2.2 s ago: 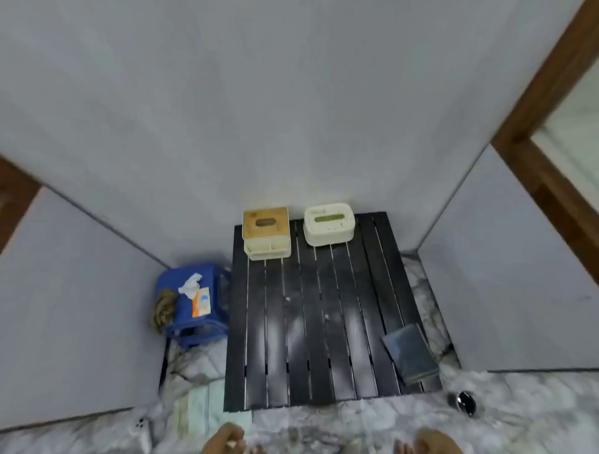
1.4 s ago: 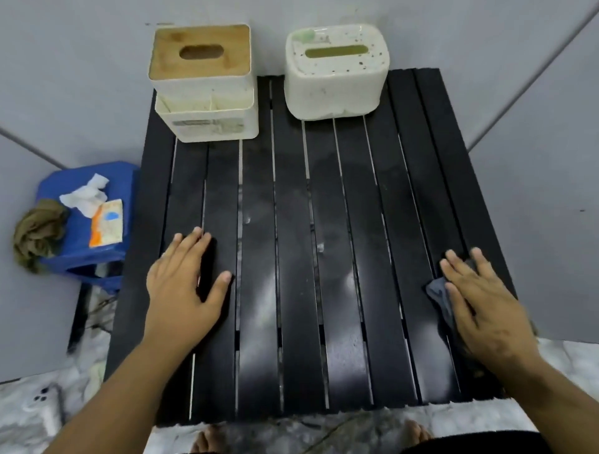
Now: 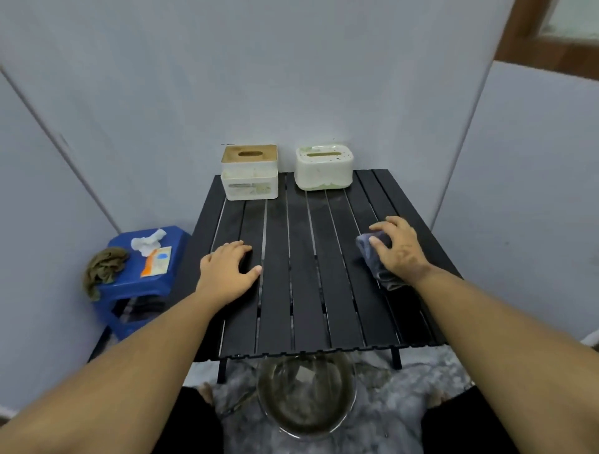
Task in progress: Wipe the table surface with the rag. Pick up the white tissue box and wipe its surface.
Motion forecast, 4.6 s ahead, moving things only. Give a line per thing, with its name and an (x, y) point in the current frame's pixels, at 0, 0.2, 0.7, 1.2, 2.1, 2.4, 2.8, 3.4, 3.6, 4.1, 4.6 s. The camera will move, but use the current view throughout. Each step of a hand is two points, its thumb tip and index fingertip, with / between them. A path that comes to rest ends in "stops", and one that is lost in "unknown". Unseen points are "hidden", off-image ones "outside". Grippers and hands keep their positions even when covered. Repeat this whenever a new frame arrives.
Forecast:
blue-gray rag: (376, 258) (376, 251) (372, 199) (351, 179) (373, 262) (358, 286) (358, 287) (341, 277) (342, 274) (338, 247) (327, 263)
white rounded tissue box: (324, 167) (324, 167) (324, 167) (324, 167) (325, 242) (311, 260) stops
left hand: (259, 265)/(250, 245) (259, 264)/(250, 244) (300, 207)/(290, 187) (313, 177)/(304, 161) (295, 252)/(291, 232) (286, 277)/(274, 251) (281, 279)/(273, 252) (297, 287)/(290, 265) stops
right hand: (372, 241)/(372, 232) (359, 258)/(364, 239) (377, 182)/(371, 187) (355, 157)/(349, 153) (373, 233)/(364, 218) (362, 254)/(354, 236) (353, 259)/(351, 252) (331, 267)/(340, 249) (321, 288)/(344, 245) (339, 260)/(337, 242) (334, 273)/(326, 253)

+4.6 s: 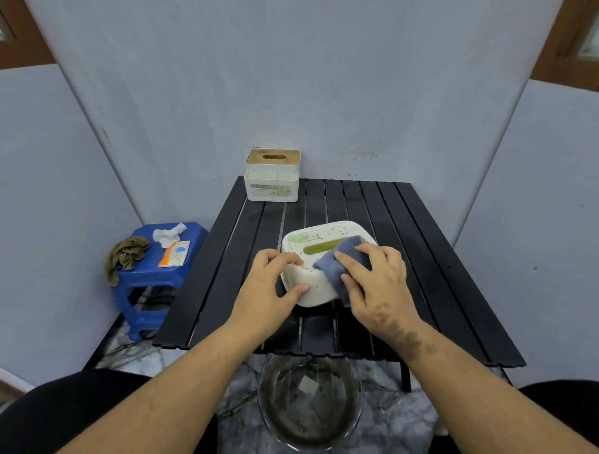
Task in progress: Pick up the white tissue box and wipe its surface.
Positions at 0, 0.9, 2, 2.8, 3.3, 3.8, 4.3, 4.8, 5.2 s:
blue-gray rag: (341, 264) (345, 256) (358, 247) (343, 249) (330, 257) (335, 258) (332, 260) (343, 260) (335, 258)
white rounded tissue box: (326, 261) (322, 260) (323, 254) (326, 252) (328, 253) (324, 251) (317, 253) stops
left hand: (307, 286)/(302, 262) (306, 286)/(302, 263) (309, 284)/(305, 263) (312, 283)/(304, 266) (314, 280)/(304, 266) (294, 267)/(302, 257) (278, 259)/(292, 247) (307, 266)/(297, 256) (304, 274)/(305, 271)
right hand: (347, 275)/(341, 255) (340, 263)/(345, 252) (355, 253)/(356, 235) (339, 261)/(337, 243) (333, 270)/(326, 248) (334, 272)/(329, 244) (333, 274)/(322, 251) (344, 273)/(332, 247) (342, 270)/(328, 242)

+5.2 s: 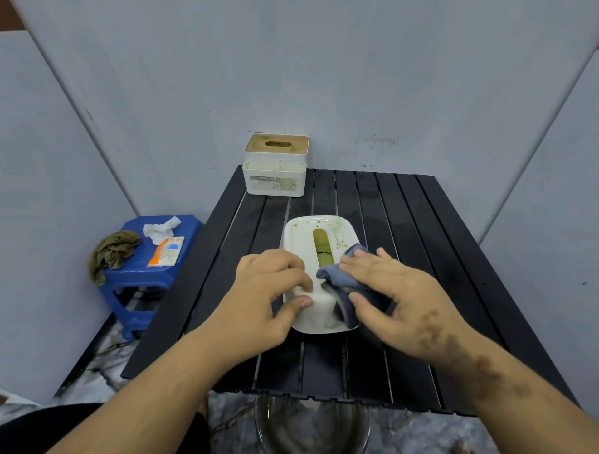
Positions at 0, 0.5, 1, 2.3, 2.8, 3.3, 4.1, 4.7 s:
blue-gray rag: (348, 281) (333, 291) (322, 297) (338, 300) (340, 287) (327, 295) (361, 279) (364, 286)
white rounded tissue box: (321, 271) (316, 275) (318, 277) (320, 281) (320, 280) (320, 277) (326, 285) (324, 289)
left hand: (308, 299)/(309, 294) (270, 285)/(283, 284) (288, 295)/(278, 284) (289, 296)/(278, 286) (289, 296)/(279, 286) (290, 299)/(284, 287) (286, 300)/(281, 293) (284, 303)/(282, 295)
right hand: (356, 297)/(340, 259) (342, 301)/(324, 267) (328, 315)/(310, 280) (339, 311)/(328, 280) (328, 302)/(323, 273) (310, 314)/(307, 284) (356, 289)/(344, 257) (366, 288)/(355, 259)

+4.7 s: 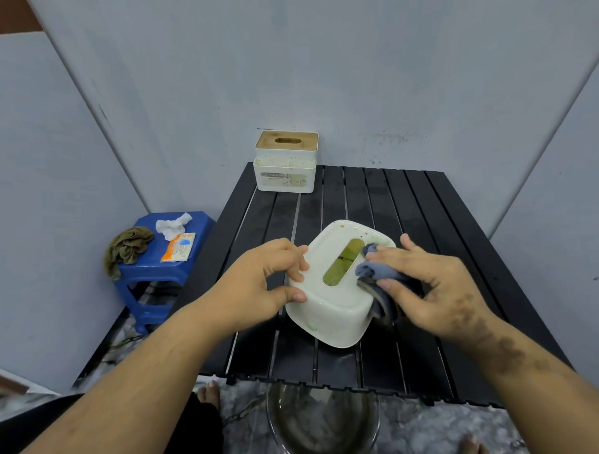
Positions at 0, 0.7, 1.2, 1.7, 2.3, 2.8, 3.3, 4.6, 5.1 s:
blue-gray rag: (378, 278) (363, 291) (377, 284) (445, 243) (385, 270) (387, 279) (390, 261) (396, 274) (383, 265)
white rounded tissue box: (339, 282) (336, 283) (339, 284) (338, 284) (336, 287) (337, 295) (346, 294) (347, 297) (350, 300)
left hand: (299, 295)/(298, 287) (330, 313)/(311, 281) (328, 304)/(309, 283) (292, 285)/(305, 265) (309, 273)/(315, 246) (308, 273)/(320, 247) (316, 281)/(324, 250) (322, 290)/(325, 252) (319, 290)/(329, 254)
right hand: (380, 280)/(370, 252) (370, 292)/(356, 268) (384, 280)/(363, 266) (448, 235)/(435, 220) (391, 286)/(374, 272) (387, 307)/(378, 294) (390, 279)/(378, 267) (403, 291)/(393, 287) (385, 279)/(373, 275)

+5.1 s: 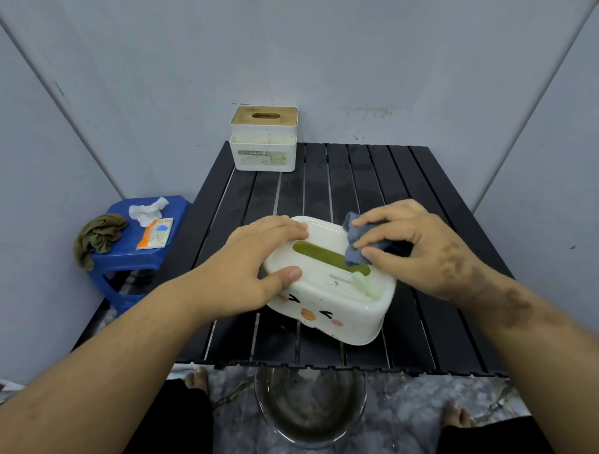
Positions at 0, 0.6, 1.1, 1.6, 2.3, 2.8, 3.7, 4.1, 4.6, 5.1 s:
blue-gray rag: (363, 240) (383, 253) (398, 251) (382, 249) (399, 277) (392, 264) (416, 270) (395, 251) (410, 279) (382, 259)
white rounded tissue box: (329, 278) (329, 277) (332, 278) (330, 278) (329, 278) (329, 278) (332, 279) (338, 279) (356, 273) (358, 270)
left hand: (296, 269)/(307, 232) (299, 270)/(305, 232) (301, 272)/(306, 233) (300, 270)/(304, 233) (303, 272)/(306, 236) (303, 275)/(306, 237) (307, 278)/(306, 237) (320, 290)/(308, 241) (351, 311)/(321, 269) (359, 306)/(331, 269)
right hand: (365, 255)/(352, 251) (386, 269)/(378, 269) (398, 262)/(393, 261) (386, 265)/(374, 259) (410, 296)/(391, 297) (403, 279)/(378, 276) (427, 269)/(402, 275) (408, 251)/(384, 253) (404, 281)/(397, 265) (385, 271)/(367, 257)

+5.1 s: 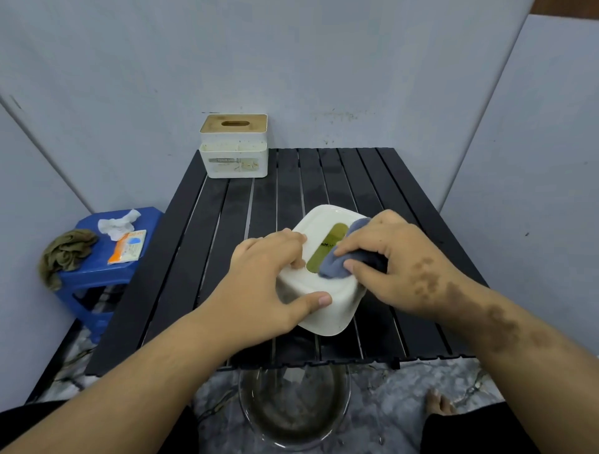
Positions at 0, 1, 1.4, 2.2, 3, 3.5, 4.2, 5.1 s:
blue-gray rag: (348, 255) (351, 256) (347, 246) (351, 243) (359, 241) (354, 256) (351, 279) (336, 285)
white rounded tissue box: (326, 267) (328, 264) (328, 257) (329, 253) (330, 254) (330, 256) (331, 264) (332, 265)
left hand: (328, 301)/(301, 268) (335, 297)/(319, 224) (335, 298)/(321, 228) (338, 295)/(320, 223) (337, 296)/(320, 223) (339, 297)/(318, 224) (309, 285)/(313, 247) (311, 288)/(310, 221)
right hand: (352, 266)/(335, 254) (348, 270)/(349, 245) (348, 258)/(347, 246) (356, 252)/(343, 244) (363, 247)/(345, 233) (358, 267)/(346, 261) (343, 285)/(334, 273) (325, 288)/(316, 287)

